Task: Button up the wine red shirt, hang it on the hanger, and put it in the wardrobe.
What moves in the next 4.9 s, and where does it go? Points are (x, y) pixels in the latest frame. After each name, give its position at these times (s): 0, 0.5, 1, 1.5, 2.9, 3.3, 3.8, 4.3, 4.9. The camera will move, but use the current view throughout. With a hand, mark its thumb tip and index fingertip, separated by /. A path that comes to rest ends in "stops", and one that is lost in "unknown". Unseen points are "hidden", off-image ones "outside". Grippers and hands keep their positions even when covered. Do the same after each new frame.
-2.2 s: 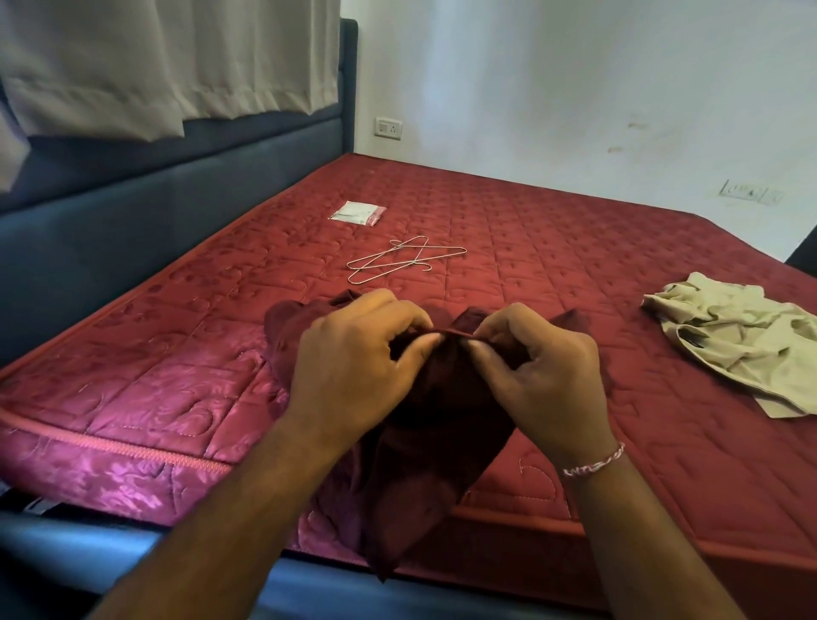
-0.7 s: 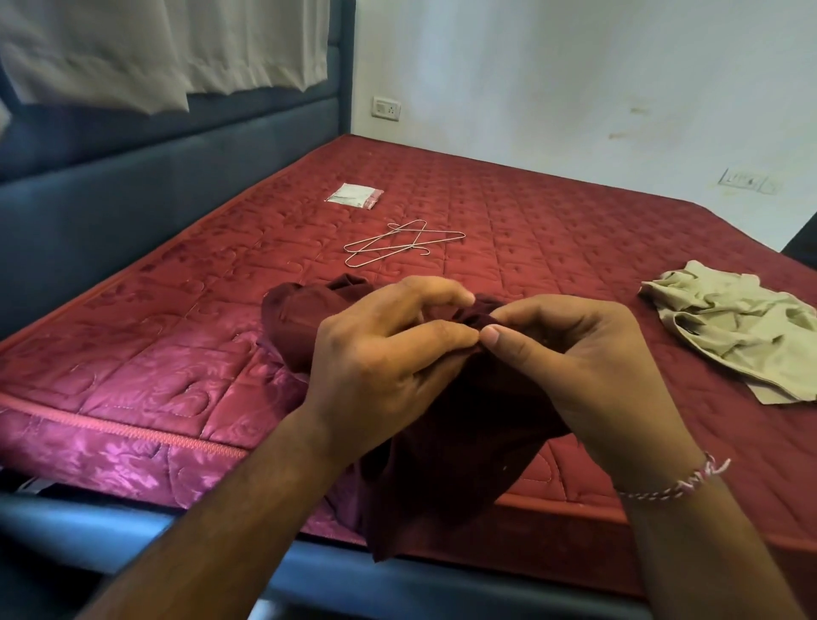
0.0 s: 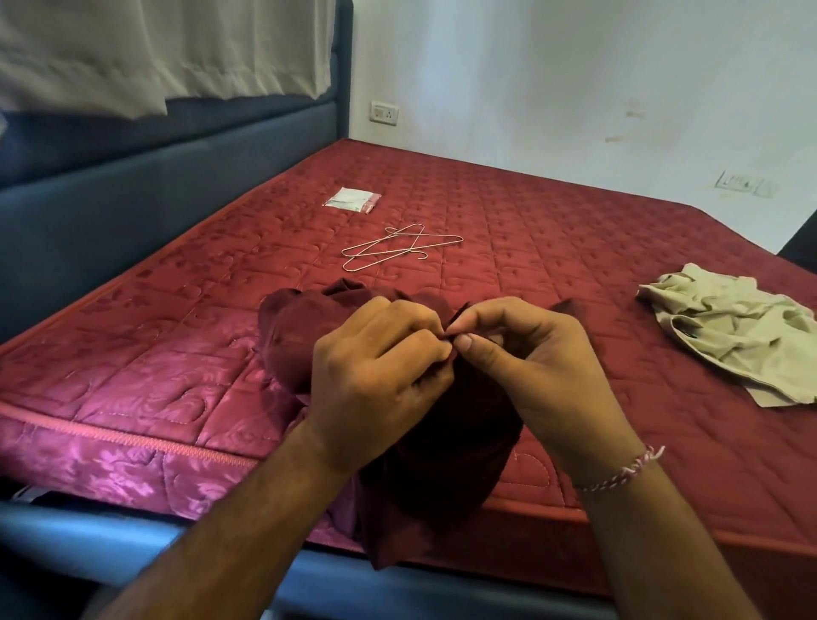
wine red shirt: (440, 415) (426, 416) (426, 417) (407, 408) (425, 420) (408, 421) (424, 422) (431, 445) (418, 418)
left hand: (439, 331)/(426, 349) (450, 351)/(444, 341) (444, 349)/(436, 345) (319, 292)/(335, 276) (458, 290)/(453, 285) (476, 332)/(461, 319) (463, 322)/(457, 308) (444, 327)/(424, 342) (395, 334)/(378, 337)
right hand: (455, 342)/(454, 333) (465, 347)/(461, 336) (464, 346)/(464, 345) (467, 383)/(473, 389) (497, 299)/(482, 281) (481, 321)/(479, 313) (485, 323)/(488, 308) (488, 332)/(489, 302) (498, 338)/(509, 351)

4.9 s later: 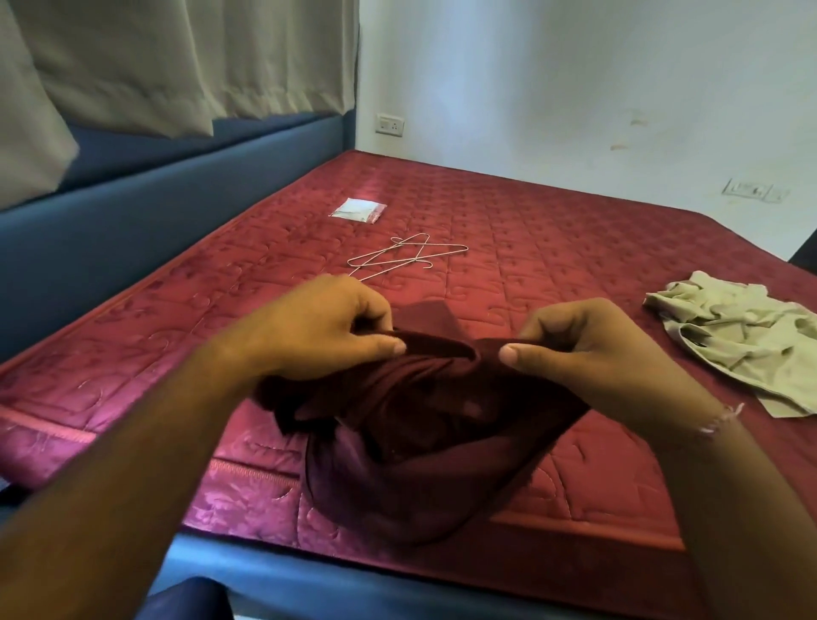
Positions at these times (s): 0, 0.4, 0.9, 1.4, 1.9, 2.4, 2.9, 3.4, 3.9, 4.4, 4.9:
wine red shirt: (421, 428) (436, 384) (472, 281) (482, 342) (454, 396) (446, 399) (447, 406) (428, 412) (421, 414) (423, 414) (427, 422)
left hand: (398, 344)/(382, 348) (329, 267)/(340, 262) (374, 108)/(378, 89) (493, 207)/(484, 197) (494, 242)/(483, 242) (478, 240)/(467, 253) (479, 259)/(465, 252) (479, 263)/(470, 257) (475, 299)/(476, 245) (477, 284)/(461, 277) (479, 297)/(474, 291)
right hand: (501, 349)/(512, 362) (611, 339)/(596, 336) (566, 181)/(587, 205) (554, 202)/(547, 200) (514, 235)/(501, 223) (504, 260)/(504, 237) (522, 248)/(550, 245) (500, 260)/(513, 236) (491, 275)/(477, 238) (510, 293)/(511, 290) (512, 315)/(506, 313)

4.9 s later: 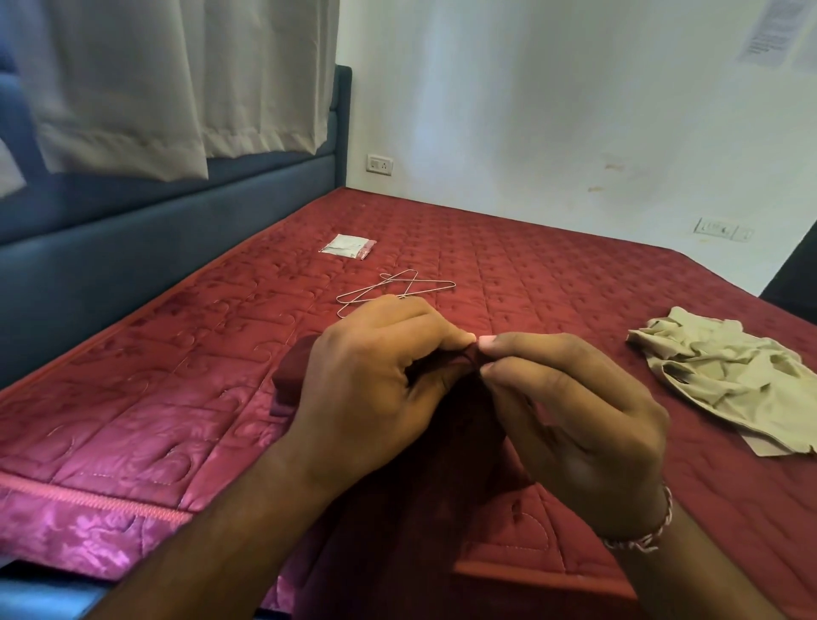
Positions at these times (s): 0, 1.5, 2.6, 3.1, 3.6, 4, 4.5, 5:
wine red shirt: (415, 479) (397, 474) (438, 354) (470, 435) (454, 429) (471, 435) (456, 448) (436, 457)
left hand: (465, 349)/(461, 343) (409, 366)/(424, 344) (314, 187)/(316, 162) (497, 314)/(494, 302) (445, 281)/(440, 273) (456, 296)/(457, 284) (468, 314)/(456, 309) (457, 341)/(451, 320)
right hand: (498, 368)/(493, 365) (488, 351)/(490, 358) (539, 260)/(541, 261) (493, 271)/(501, 286) (488, 299)/(502, 312) (497, 285)/(490, 299) (489, 313)/(477, 305) (466, 335)/(460, 318)

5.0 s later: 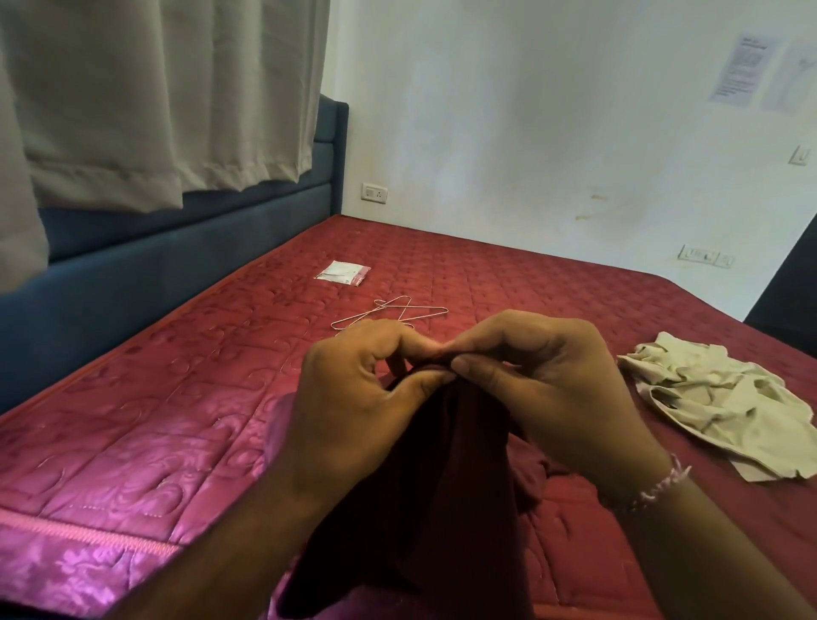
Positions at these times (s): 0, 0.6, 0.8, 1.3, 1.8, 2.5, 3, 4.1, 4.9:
wine red shirt: (428, 486) (424, 505) (424, 517) (417, 492) (425, 427) (464, 433) (458, 439) (428, 531) (414, 541)
left hand: (447, 373)/(441, 352) (434, 375)/(431, 372) (429, 381)/(422, 385) (342, 400)/(364, 394) (292, 295)/(315, 273) (453, 322)/(443, 319) (451, 335)/(443, 331) (433, 427)/(420, 426) (378, 441)/(378, 433)
right hand: (456, 366)/(450, 351) (463, 371)/(464, 377) (459, 382)/(454, 387) (455, 393)/(470, 402) (504, 346)/(504, 346) (495, 324)/(477, 319) (481, 335)/(466, 330) (460, 444)/(473, 452) (442, 471)/(456, 452)

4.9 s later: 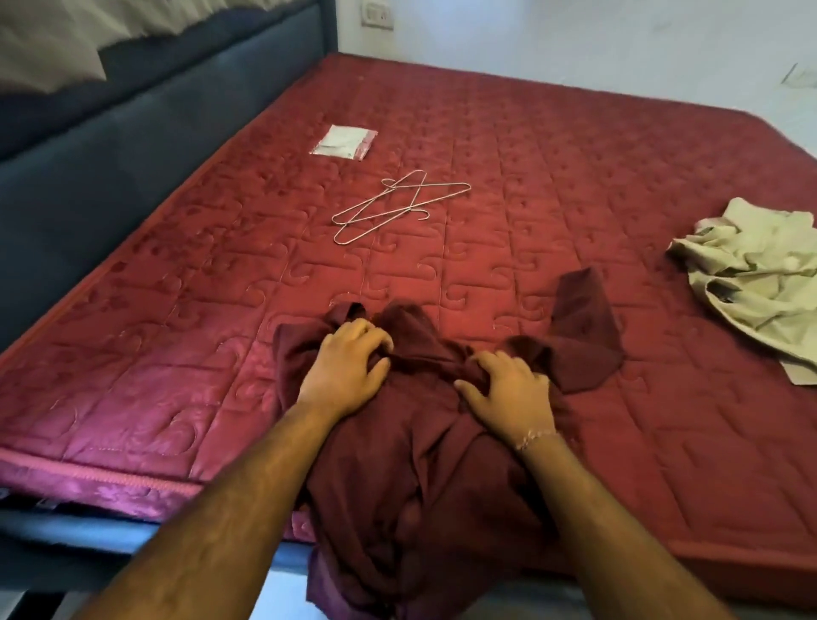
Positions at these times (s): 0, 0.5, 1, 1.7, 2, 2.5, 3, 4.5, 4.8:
wine red shirt: (428, 454) (458, 274) (408, 241) (422, 300) (429, 298) (436, 274) (428, 4) outside outside
white wire hanger: (401, 199) (401, 199) (401, 199) (399, 202) (378, 166) (375, 153) (458, 58) outside outside
left hand: (388, 362)/(388, 351) (351, 169)/(374, 140) (313, 153)/(338, 136) (353, 232)/(346, 231) (339, 180)/(324, 169) (267, 114)/(267, 111) (333, 23)/outside outside outside
right hand: (457, 387)/(473, 365) (471, 230)/(488, 213) (464, 175)/(472, 173) (470, 250)/(471, 250) (489, 234)/(485, 225) (514, 191)/(511, 177) outside outside outside

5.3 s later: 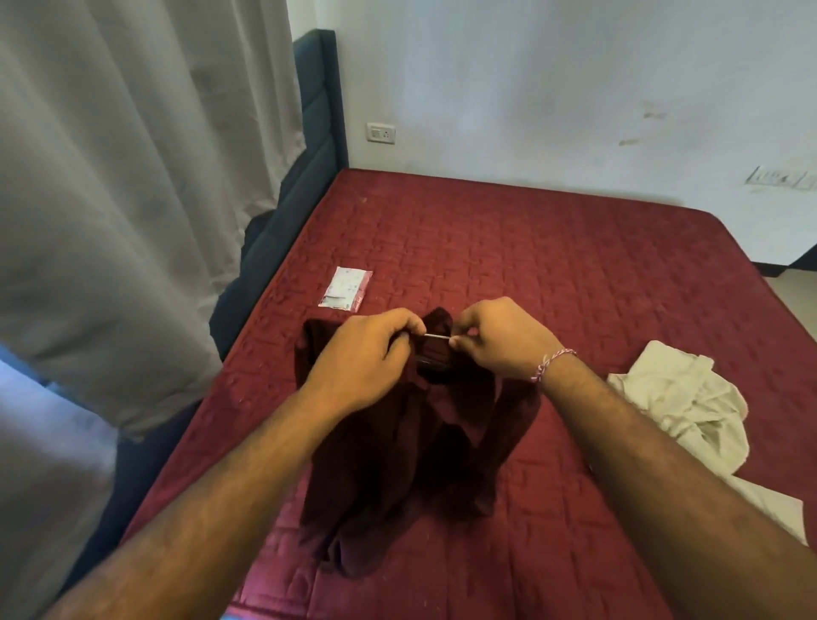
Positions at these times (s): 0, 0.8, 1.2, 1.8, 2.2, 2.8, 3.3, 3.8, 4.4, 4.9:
wine red shirt: (402, 435) (388, 434) (373, 436) (346, 435) (283, 417) (212, 393) (203, 393) (217, 403) (231, 395) (265, 418)
white wire hanger: (435, 340) (405, 333) (378, 340) (338, 351) (280, 337) (219, 318) (223, 317) (255, 327) (258, 311) (296, 343)
left hand: (403, 340)/(426, 334) (394, 360)/(396, 359) (373, 367)/(376, 368) (353, 377)/(355, 384) (299, 365)/(298, 368) (226, 344)/(224, 347) (228, 341)/(231, 347) (253, 346)/(226, 354) (271, 346)/(267, 340) (274, 376)/(287, 366)
right hand: (455, 341)/(456, 346) (458, 313)/(478, 280) (412, 385)/(418, 375) (374, 375)/(364, 371) (307, 359)/(304, 362) (241, 341)/(244, 350) (235, 348)/(229, 337) (254, 355)/(260, 355) (267, 340)/(266, 342) (356, 373)/(331, 357)

